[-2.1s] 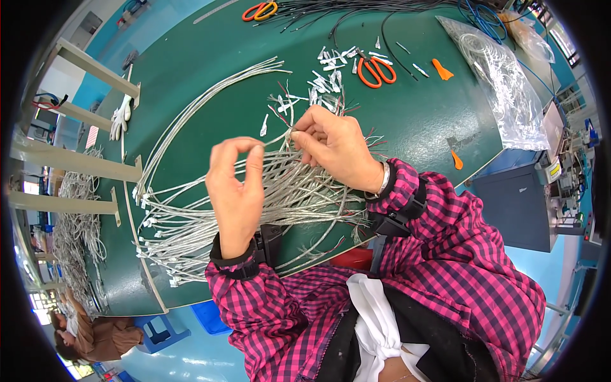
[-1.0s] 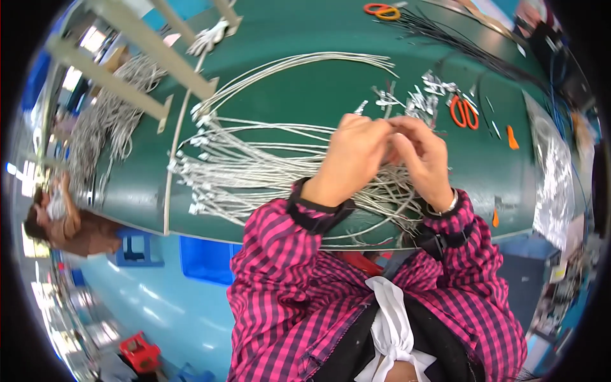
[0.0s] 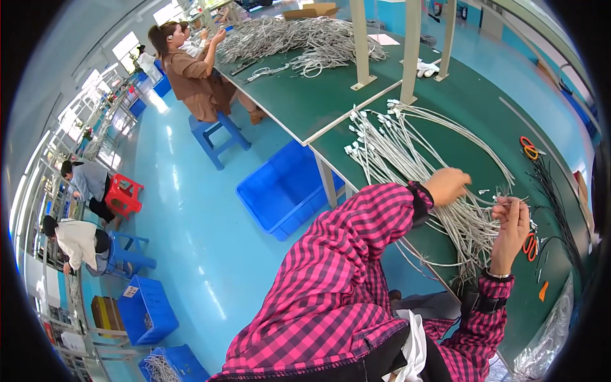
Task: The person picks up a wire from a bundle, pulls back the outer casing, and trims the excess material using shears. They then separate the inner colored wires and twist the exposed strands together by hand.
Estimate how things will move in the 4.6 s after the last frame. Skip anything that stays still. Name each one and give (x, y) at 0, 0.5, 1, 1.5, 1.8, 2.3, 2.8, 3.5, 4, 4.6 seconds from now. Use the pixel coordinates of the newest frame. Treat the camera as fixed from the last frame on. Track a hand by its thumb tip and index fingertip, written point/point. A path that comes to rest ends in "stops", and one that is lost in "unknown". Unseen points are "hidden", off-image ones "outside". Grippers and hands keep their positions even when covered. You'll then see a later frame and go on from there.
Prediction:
silver braided cable with white connector: (437, 160) (455, 172) hidden hidden hidden hidden hidden hidden hidden hidden
silver braided cable with white connector: hidden hidden hidden (461, 139) (472, 140) (482, 162) (462, 192) (472, 189) (461, 179) (450, 184)
curved silver cable: (420, 258) (420, 258) (420, 258) (420, 258) (420, 258) (420, 258) (420, 258) (432, 208) hidden hidden
left hand: (463, 186)/(464, 183) (427, 163)/(431, 156) (415, 120)/(415, 114) (418, 123)/(417, 118) (433, 113)/(431, 112) (439, 123)/(440, 126) (395, 159)/(395, 153) (425, 211)/(427, 205) (494, 203)/(493, 198) (499, 206)/(498, 203)
right hand: (517, 203)/(510, 199) (521, 223)/(518, 223) (522, 234)/(520, 236) (521, 233)/(519, 236) (528, 228)/(525, 232) (499, 199)/(484, 190) (524, 200)/(510, 191) (534, 205)/(522, 194) (532, 207)/(521, 198) (520, 210)/(511, 205)

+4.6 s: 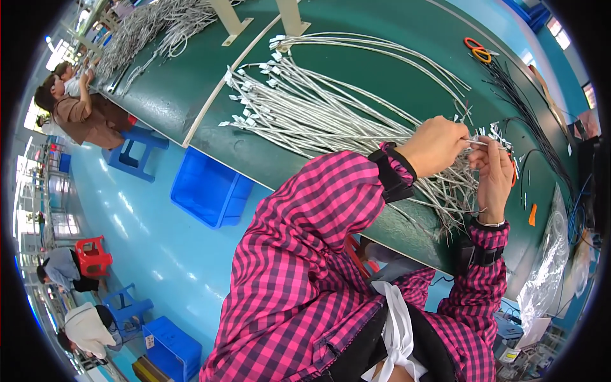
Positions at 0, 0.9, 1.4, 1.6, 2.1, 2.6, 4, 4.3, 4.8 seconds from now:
silver braided cable with white connector: (387, 124) (382, 126) (387, 123) (386, 122) (390, 125) (389, 121) (429, 163) (432, 163) (433, 168)
left hand: (464, 144)/(462, 139) (466, 145)/(464, 142) (465, 144)/(463, 143) (465, 144)/(463, 143) (465, 144)/(463, 144) (465, 143)/(463, 145) (451, 134)/(451, 135) stops
right hand: (494, 144)/(480, 138) (490, 146)/(481, 141) (489, 147)/(480, 141) (489, 148)/(480, 141) (489, 148)/(480, 142) (492, 150)/(485, 139) (450, 159)/(445, 163) stops

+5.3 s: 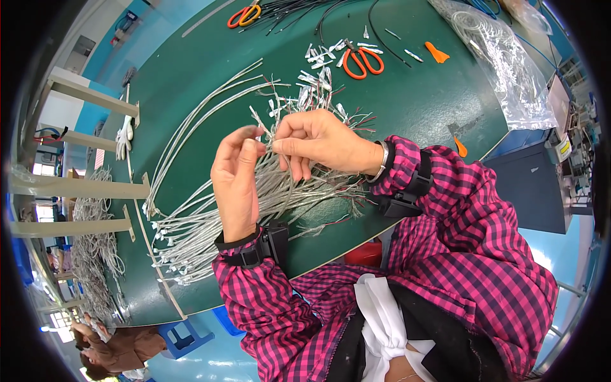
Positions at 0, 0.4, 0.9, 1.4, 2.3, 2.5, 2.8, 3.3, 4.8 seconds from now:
left hand: (257, 141)/(261, 137) (264, 147)/(261, 139) (268, 149)/(266, 144) (266, 151)/(264, 144) (267, 150)/(266, 144) (266, 150)/(265, 143) (269, 151)/(266, 143) stops
right hand: (279, 145)/(280, 152) (280, 150)/(284, 154) (280, 150)/(284, 152) (281, 153)/(285, 155) (281, 150)/(284, 154) (280, 148)/(284, 154) (280, 147)/(284, 153) (280, 148)/(286, 153) (285, 142)/(283, 132)

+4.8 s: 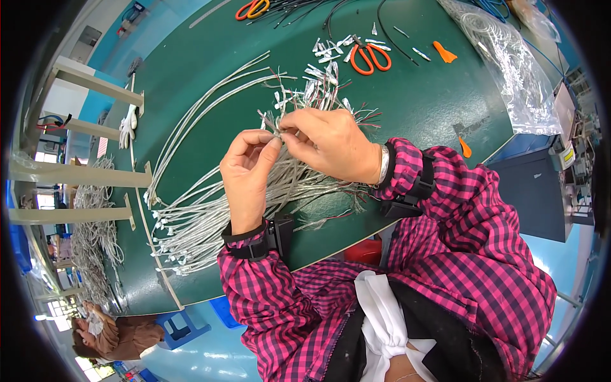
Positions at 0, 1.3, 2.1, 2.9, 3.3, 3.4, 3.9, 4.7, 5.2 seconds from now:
right hand: (289, 135)/(288, 125) (293, 137)/(294, 135) (291, 138)/(293, 135) (290, 137)/(288, 135) (292, 136)/(285, 134) (290, 139)/(282, 136) (291, 131)/(283, 126) (285, 138)/(282, 143) (284, 140)/(284, 153)

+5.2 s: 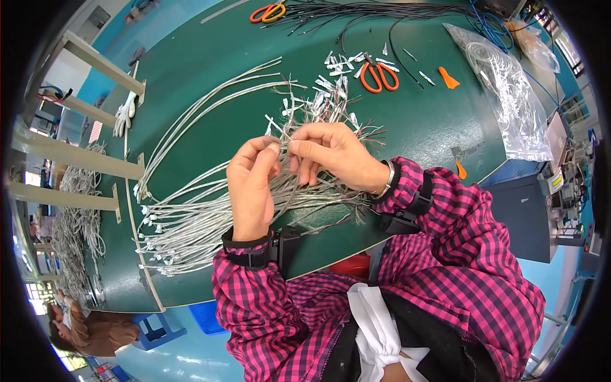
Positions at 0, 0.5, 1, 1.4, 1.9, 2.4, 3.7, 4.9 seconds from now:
orange-handled shears: (376, 74) (376, 74) (376, 74) (376, 74) (376, 74) (376, 74) (373, 55) (318, 153)
silver braided cable with white connector: (288, 199) (287, 200) (292, 199) (288, 198) (289, 196) (280, 194) (259, 199) (253, 204)
left hand: (276, 148)/(277, 141) (257, 142)/(262, 140) (269, 141)/(275, 138) (258, 140)/(264, 134) (250, 142)/(255, 133) (285, 148)/(283, 133) (249, 142)/(250, 130) (253, 150)/(256, 142)
right hand: (295, 146)/(292, 159) (295, 145)/(292, 159) (298, 135)/(294, 143) (298, 133)/(296, 144) (300, 131)/(297, 141) (318, 99)/(317, 103) (366, 59)/(358, 57) (309, 149)/(307, 179)

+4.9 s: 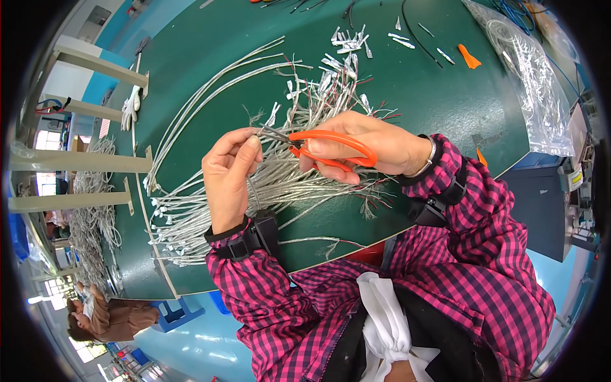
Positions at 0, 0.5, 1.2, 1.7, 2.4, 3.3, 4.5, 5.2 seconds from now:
orange-handled shears: (320, 146) (322, 149) (331, 161) (333, 169) (330, 166) (323, 154) (327, 140) (392, 57)
silver braided cable with white connector: (256, 199) (257, 201) (256, 202) (257, 204) (259, 205) (265, 202) (267, 201) (275, 205)
left hand: (253, 142)/(256, 133) (258, 146)/(260, 136) (269, 159)/(271, 151) (274, 173)/(276, 164) (268, 165)/(279, 160) (268, 152)/(274, 141) (273, 178)/(294, 182) (282, 184)/(299, 191)
right hand: (307, 144)/(309, 174) (308, 149)/(318, 177) (311, 163)/(336, 184) (316, 163)/(337, 192) (317, 159)/(331, 191) (309, 153)/(317, 176) (311, 130)/(318, 166) (326, 118)/(313, 89)

